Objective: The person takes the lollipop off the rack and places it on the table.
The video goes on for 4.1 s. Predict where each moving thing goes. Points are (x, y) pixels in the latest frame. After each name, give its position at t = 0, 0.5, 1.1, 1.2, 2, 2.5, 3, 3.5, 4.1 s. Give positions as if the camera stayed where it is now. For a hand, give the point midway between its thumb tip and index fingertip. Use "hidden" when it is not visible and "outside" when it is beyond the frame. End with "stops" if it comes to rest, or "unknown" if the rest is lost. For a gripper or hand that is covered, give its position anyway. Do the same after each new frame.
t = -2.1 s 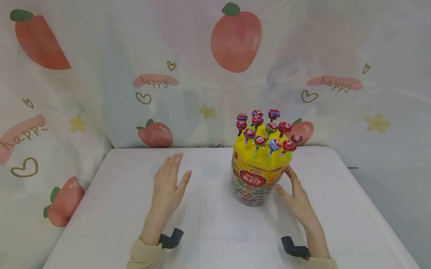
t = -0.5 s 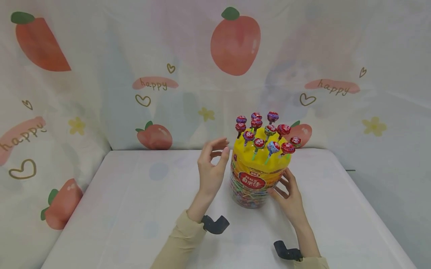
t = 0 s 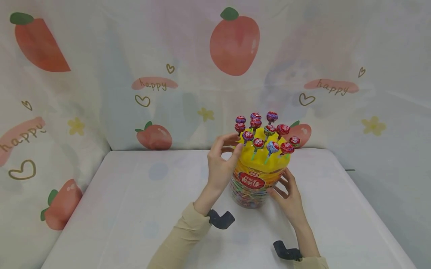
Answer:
purple lollipop with yellow stick: (248, 137) (248, 137) (247, 136) (247, 136) (246, 135) (245, 133) (239, 135) (225, 147) (216, 164)
left hand: (248, 141) (253, 139) (254, 137) (253, 137) (253, 137) (252, 135) (246, 136) (233, 148) (224, 164)

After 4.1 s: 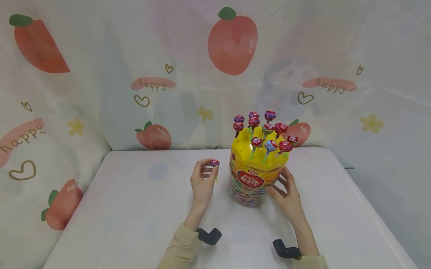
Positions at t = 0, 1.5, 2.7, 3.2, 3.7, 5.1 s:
purple lollipop with yellow stick: (215, 163) (212, 178) (210, 180) stops
left hand: (223, 163) (221, 177) (220, 179) (221, 175) (226, 169) (256, 149)

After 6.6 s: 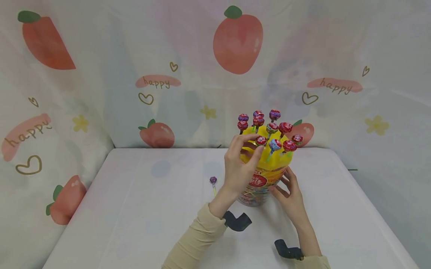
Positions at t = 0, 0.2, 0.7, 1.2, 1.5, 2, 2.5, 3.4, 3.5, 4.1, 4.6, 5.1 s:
green and red lollipop with green stick: (261, 141) (261, 141) (260, 139) (252, 136) (240, 144) (226, 157) (218, 164) (209, 175) (208, 176) (206, 178) stops
left hand: (268, 142) (268, 142) (267, 140) (257, 137) (246, 145) (233, 158) (225, 164) (217, 174) (216, 175) (214, 176) stops

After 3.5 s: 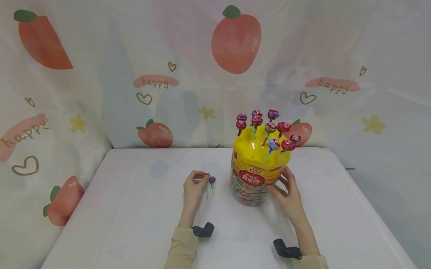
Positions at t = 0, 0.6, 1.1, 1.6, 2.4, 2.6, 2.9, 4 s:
left hand: (215, 175) (212, 176) (212, 178) (211, 176) (213, 163) (218, 161) (231, 162) (275, 146)

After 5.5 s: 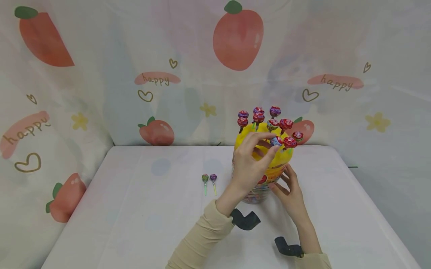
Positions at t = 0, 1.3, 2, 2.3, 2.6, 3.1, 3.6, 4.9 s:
blue lollipop: (276, 141) (275, 141) (264, 144) (251, 154) (241, 161) (222, 163) (202, 168) (199, 176)
left hand: (283, 143) (282, 139) (270, 144) (258, 153) (248, 160) (229, 162) (211, 167) (206, 175)

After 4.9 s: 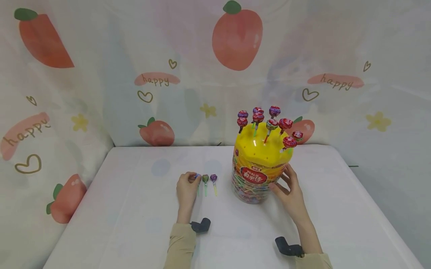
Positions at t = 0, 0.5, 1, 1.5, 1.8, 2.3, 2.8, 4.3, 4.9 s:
left hand: (206, 175) (206, 174) (206, 166) (212, 160) (217, 159) (247, 157) (272, 151) (297, 142) (296, 140)

